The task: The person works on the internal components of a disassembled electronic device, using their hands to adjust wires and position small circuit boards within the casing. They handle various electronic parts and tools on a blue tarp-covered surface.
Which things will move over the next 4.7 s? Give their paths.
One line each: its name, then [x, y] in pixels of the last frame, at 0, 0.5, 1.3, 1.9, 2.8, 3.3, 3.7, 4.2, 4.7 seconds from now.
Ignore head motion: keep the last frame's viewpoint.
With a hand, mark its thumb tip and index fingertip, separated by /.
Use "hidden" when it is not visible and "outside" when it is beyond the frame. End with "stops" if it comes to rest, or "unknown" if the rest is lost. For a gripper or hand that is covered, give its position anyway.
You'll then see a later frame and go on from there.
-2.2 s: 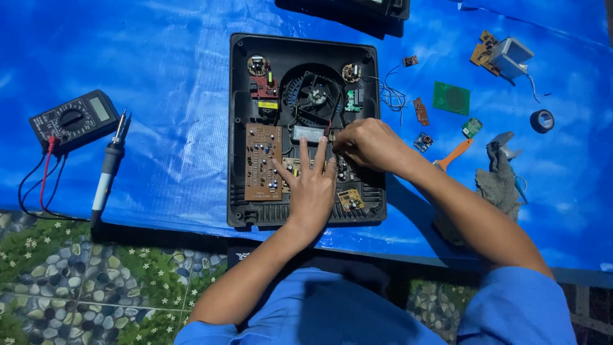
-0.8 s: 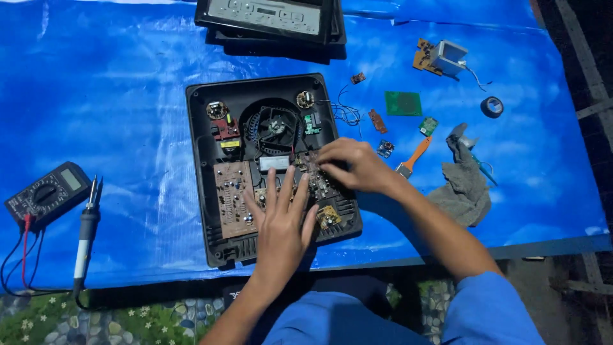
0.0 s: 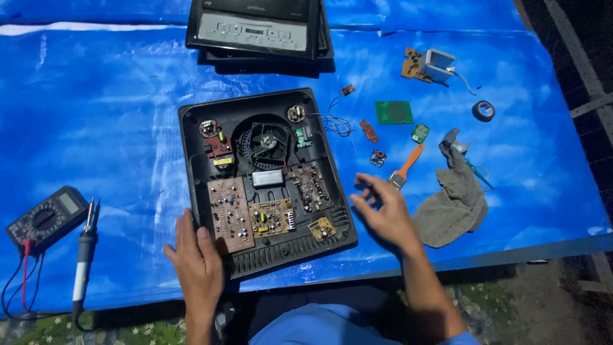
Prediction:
black plastic device casing: [266, 181] [270, 179] [266, 173] [264, 170] [265, 173] [265, 173] [263, 172] [266, 170] [267, 168]
left hand: [203, 231]/[189, 212] [187, 220]/[188, 202] [175, 227]/[177, 206] [173, 223]/[183, 205] [175, 224]/[182, 207] [178, 226]/[184, 208] [178, 225]/[183, 208] [181, 223]/[186, 206] [181, 221]/[186, 203]
right hand: [354, 200]/[357, 176] [342, 214]/[344, 191] [382, 190]/[386, 172] [318, 198]/[313, 169] [316, 205]/[314, 174] [387, 170]/[399, 143] [403, 176]/[411, 157] [379, 167]/[384, 150] [378, 167]/[383, 157]

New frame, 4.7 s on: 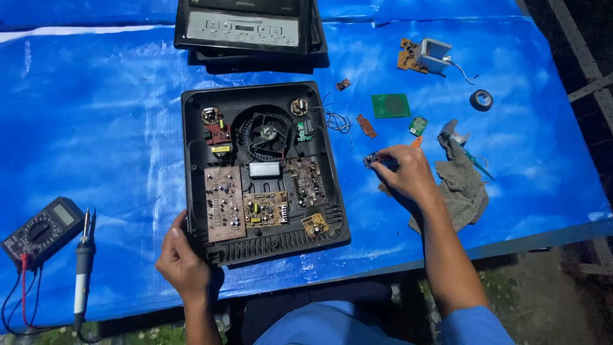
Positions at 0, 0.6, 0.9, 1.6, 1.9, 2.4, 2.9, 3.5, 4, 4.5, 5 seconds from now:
right hand: [375, 166]/[380, 155] [371, 161]/[375, 149] [347, 164]/[345, 149] [335, 209]/[332, 195] [324, 225]/[321, 212] [316, 230]/[314, 224] [317, 228]/[316, 218] [317, 197]/[311, 182] [316, 197]/[311, 183] [388, 168]/[394, 146] [373, 170]/[371, 159]

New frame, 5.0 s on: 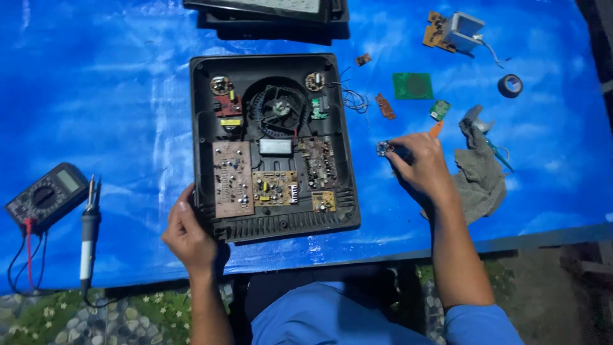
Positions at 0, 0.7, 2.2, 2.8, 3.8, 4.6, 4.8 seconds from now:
right hand: [390, 154]/[389, 142] [384, 155]/[386, 143] [297, 201]/[285, 176] [384, 148]/[387, 118] [379, 154]/[377, 143] [396, 120]/[403, 103] [382, 117]/[389, 98]

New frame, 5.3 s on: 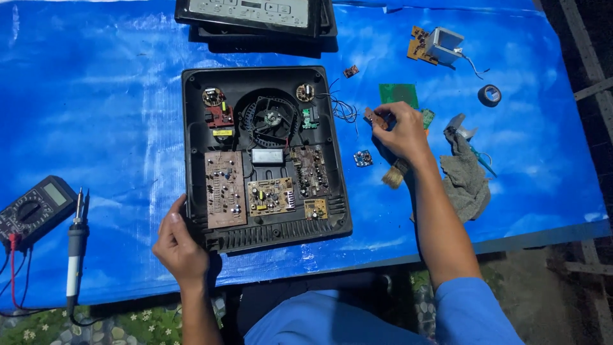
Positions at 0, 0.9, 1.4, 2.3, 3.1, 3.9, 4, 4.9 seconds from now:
narrow reddish-brown circuit board: [375, 120] [333, 154] [294, 172] [263, 175] stops
right hand: [374, 123]/[379, 110] [337, 159]/[331, 143] [304, 179]/[294, 161] [275, 181]/[268, 170] [283, 175]/[280, 172] stops

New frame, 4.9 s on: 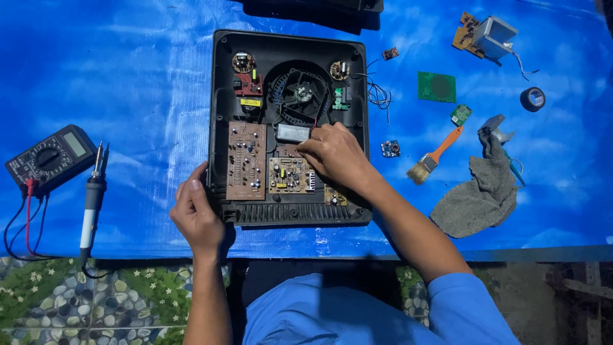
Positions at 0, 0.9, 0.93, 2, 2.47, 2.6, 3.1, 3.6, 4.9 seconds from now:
small green circuit board: [461, 115] [461, 115] [461, 115] [461, 115] [461, 115] [452, 123] [438, 127] [412, 93] [376, 85]
right hand: [308, 153]/[304, 149] [374, 123]/[372, 118] [383, 122]/[382, 116] [446, 169]/[459, 145] [444, 128]/[463, 104] [443, 133]/[451, 115] [428, 133]/[445, 116] [414, 94]/[424, 78] [382, 87]/[383, 62]

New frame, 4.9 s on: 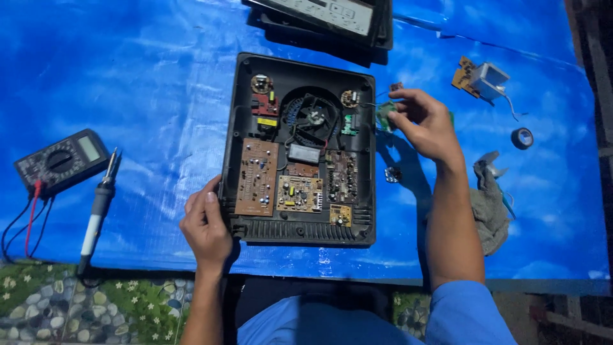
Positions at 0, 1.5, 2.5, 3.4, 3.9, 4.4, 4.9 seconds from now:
small blue circuit board: [393, 174] [365, 151] [351, 142] stops
small green circuit board: [386, 115] [447, 166] stops
right hand: [390, 116]/[392, 94] [366, 158]/[369, 145] [353, 149]/[359, 138] [360, 153]/[360, 139] [360, 153]/[361, 138] [373, 156]/[375, 142] [442, 173]/[450, 162]

